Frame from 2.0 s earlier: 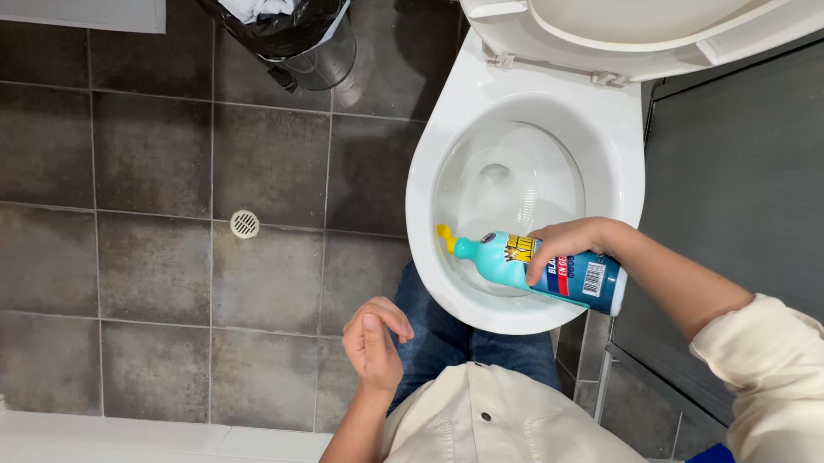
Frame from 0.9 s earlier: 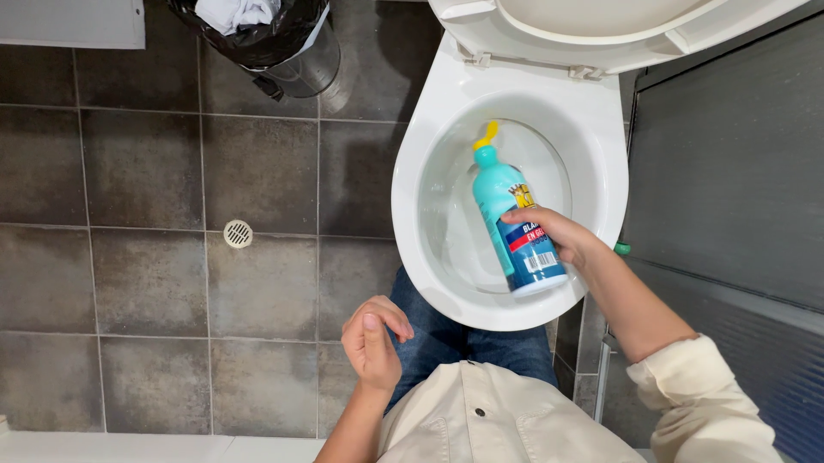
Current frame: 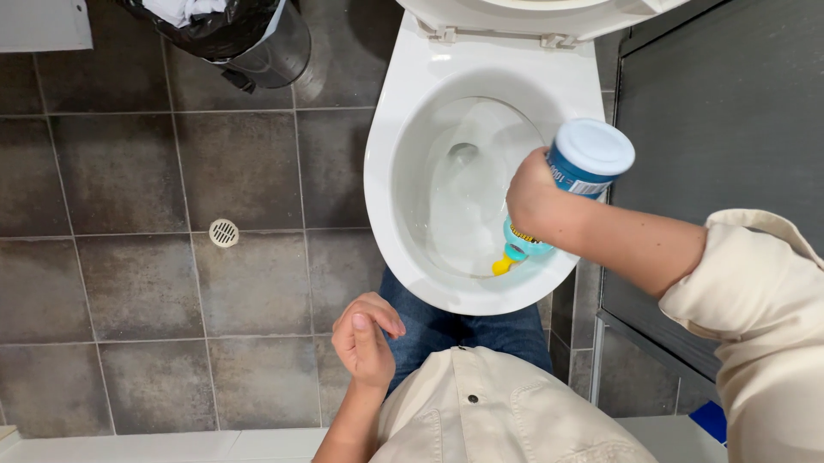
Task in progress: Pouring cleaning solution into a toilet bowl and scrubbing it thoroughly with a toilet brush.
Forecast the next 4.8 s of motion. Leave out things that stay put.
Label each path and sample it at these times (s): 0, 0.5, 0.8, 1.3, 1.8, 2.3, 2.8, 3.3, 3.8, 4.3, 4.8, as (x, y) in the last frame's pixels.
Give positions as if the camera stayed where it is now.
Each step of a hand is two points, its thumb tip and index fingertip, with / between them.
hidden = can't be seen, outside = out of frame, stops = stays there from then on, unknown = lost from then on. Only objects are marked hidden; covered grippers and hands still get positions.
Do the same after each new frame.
teal cleaner bottle with yellow cap: (556, 199) (583, 146) (631, 170) (565, 260) (478, 222) (483, 196) (474, 293) (483, 281) (466, 230) (293, 149) (314, 200)
left hand: (357, 316)/(394, 332) (356, 319)/(393, 334) (361, 312)/(397, 330) (369, 312)/(405, 329) (351, 318)/(389, 336) (362, 309)/(397, 328) (459, 271)/(477, 176) (498, 271)/(491, 196) (489, 196)/(447, 161) (248, 156)/(161, 154) (314, 204)/(281, 192)
right hand: (533, 217)/(535, 207) (603, 168)/(580, 156) (623, 183)/(603, 132) (555, 261)/(548, 258) (482, 205)/(478, 210) (493, 179)/(477, 184) (478, 348)/(454, 283) (489, 334)/(461, 279) (446, 289)/(449, 212) (666, 230)/(664, 197) (580, 218)/(585, 209)

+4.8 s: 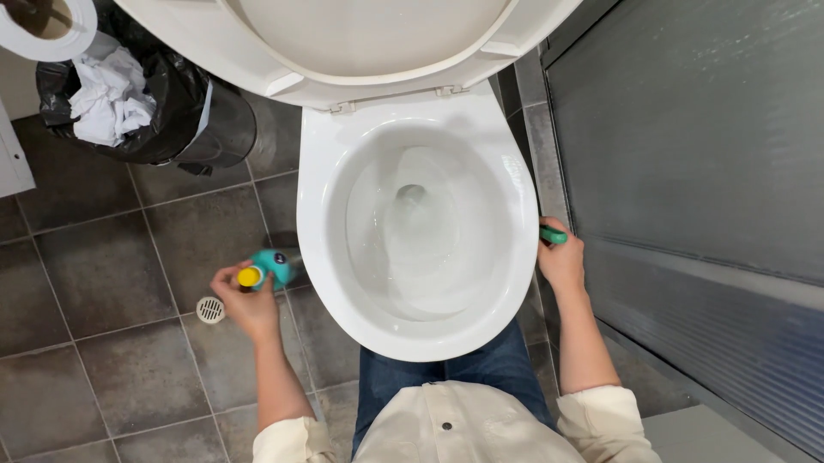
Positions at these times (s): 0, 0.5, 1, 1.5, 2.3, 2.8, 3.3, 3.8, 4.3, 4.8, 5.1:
teal cleaner bottle with yellow cap: (270, 270) (297, 274) stops
green toilet brush: (547, 233) (554, 232) (558, 235) (561, 255) (602, 253) (634, 271) (461, 218) (447, 218) (442, 277) (435, 289) (422, 247)
left hand: (273, 273)/(235, 271) (312, 278)/(295, 258) (368, 354)/(363, 353) (531, 295)/(525, 260) (538, 313)/(532, 301) (552, 347)/(559, 365) (338, 214)/(325, 252) (309, 200)/(312, 231) (302, 197)/(315, 226) stops
right hand: (531, 235)/(535, 223) (535, 230)/(538, 221) (551, 242)/(551, 235) (551, 257)/(554, 253) (603, 257)/(604, 260) (720, 287)/(712, 294) (535, 333)/(493, 265) (499, 294)/(501, 281) (491, 312)/(474, 299) (480, 325)/(468, 312) (465, 302)/(456, 286)

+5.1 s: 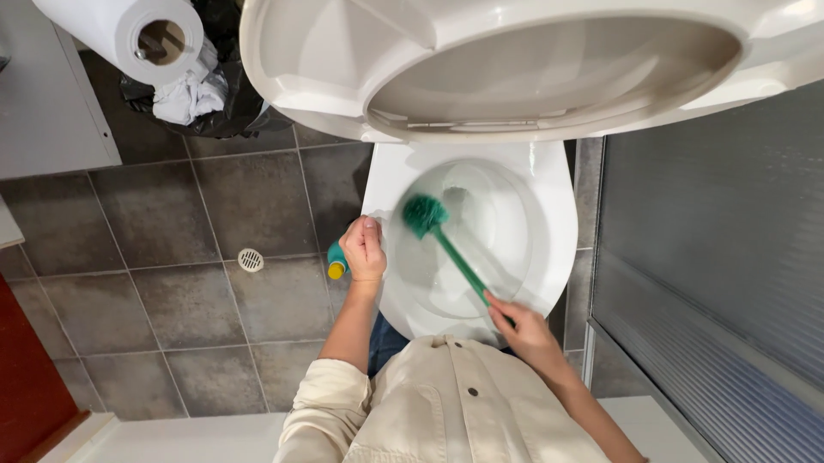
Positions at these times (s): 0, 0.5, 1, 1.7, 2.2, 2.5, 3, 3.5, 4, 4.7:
green toilet brush: (463, 266) (465, 256) (477, 249) (482, 247) (458, 262) (466, 284) (484, 299) (476, 299) (502, 292) (474, 240)
right hand: (494, 319)/(488, 303) (495, 305)/(487, 287) (507, 296)/(500, 281) (503, 299)/(501, 280) (499, 318)/(490, 296) (490, 321)/(481, 297) (532, 324)/(515, 312) (525, 326)/(511, 314) (539, 273)/(524, 277) (530, 262)/(507, 249)

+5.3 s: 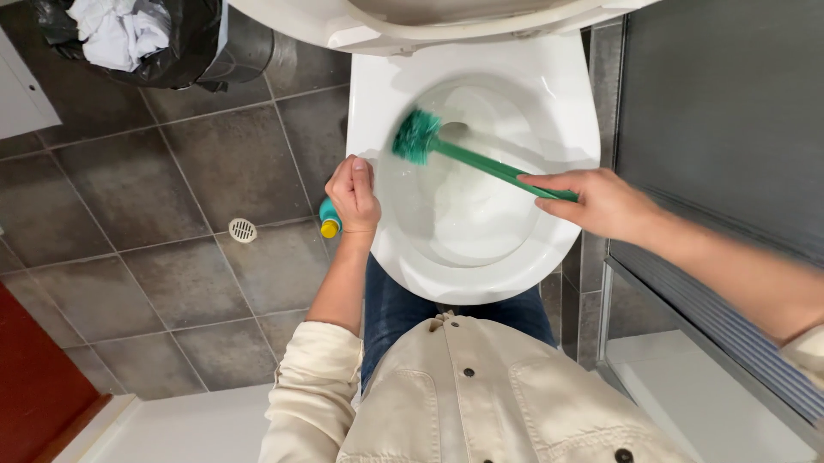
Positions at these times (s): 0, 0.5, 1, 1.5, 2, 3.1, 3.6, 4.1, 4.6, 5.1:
green toilet brush: (487, 165) (494, 191) (508, 190) (533, 252) (534, 203) (429, 223) (432, 249) (450, 203) (450, 207) (451, 238)
left hand: (356, 160)/(370, 188) (356, 159)/(370, 188) (352, 161)/(366, 186) (352, 164)/(363, 188) (353, 162)/(367, 189) (438, 224)/(436, 234) (432, 258)/(427, 250) (442, 217)/(442, 213) (439, 218)/(444, 208) (451, 242)/(453, 227)
right hand: (541, 205)/(525, 182) (508, 242)/(509, 208) (525, 240)/(527, 212) (612, 256)/(567, 260) (576, 202)/(569, 215) (481, 301)/(477, 289) (563, 295)/(553, 294) (568, 271)/(564, 272) stops

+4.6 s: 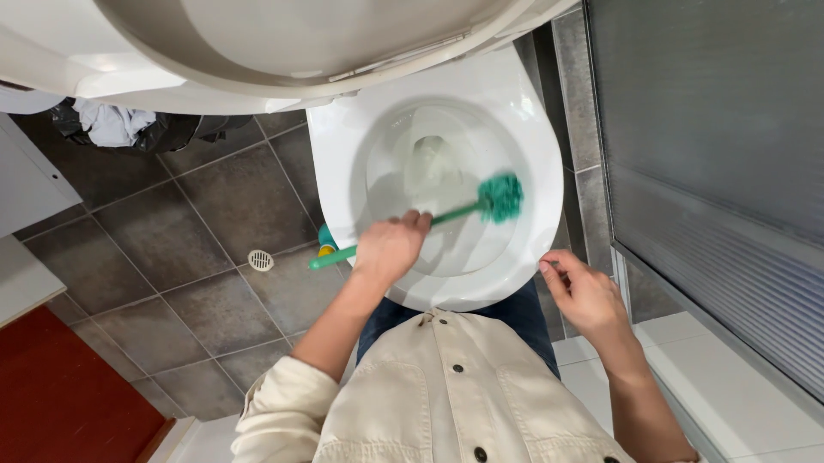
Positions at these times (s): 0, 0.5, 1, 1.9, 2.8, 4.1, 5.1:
green toilet brush: (425, 223) (429, 253) (415, 190) (424, 228) (416, 242) (429, 216) (421, 276)
left hand: (415, 235)/(420, 224) (428, 257)/(431, 242) (409, 208)/(404, 202) (414, 236)/(425, 219) (409, 250)/(426, 239) (423, 220)/(423, 209) (423, 282)/(430, 266)
right hand: (542, 268)/(543, 265) (539, 270)/(540, 267) (540, 276)/(541, 273) (535, 283)/(536, 277) stops

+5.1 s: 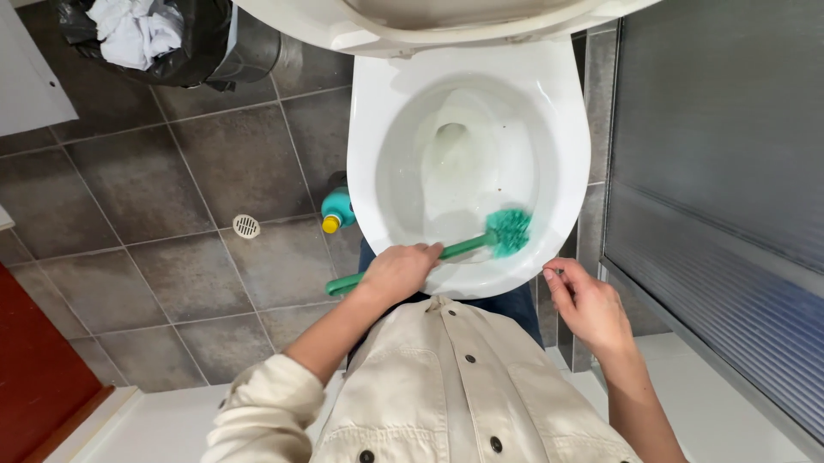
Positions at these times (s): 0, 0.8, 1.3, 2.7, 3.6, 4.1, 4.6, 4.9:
green toilet brush: (435, 255) (454, 197) (408, 257) (529, 270) (456, 224) (446, 236) (485, 199) (487, 194)
left hand: (438, 260)/(444, 247) (451, 209)/(451, 199) (411, 260)/(411, 258) (346, 192)/(349, 198) stops
right hand: (551, 278)/(549, 274) (556, 276)/(553, 273) (544, 277)/(543, 275) (547, 282)/(520, 261) (465, 246)/(464, 227) (451, 257)/(451, 231) (485, 215)/(490, 196) (492, 209)/(493, 187)

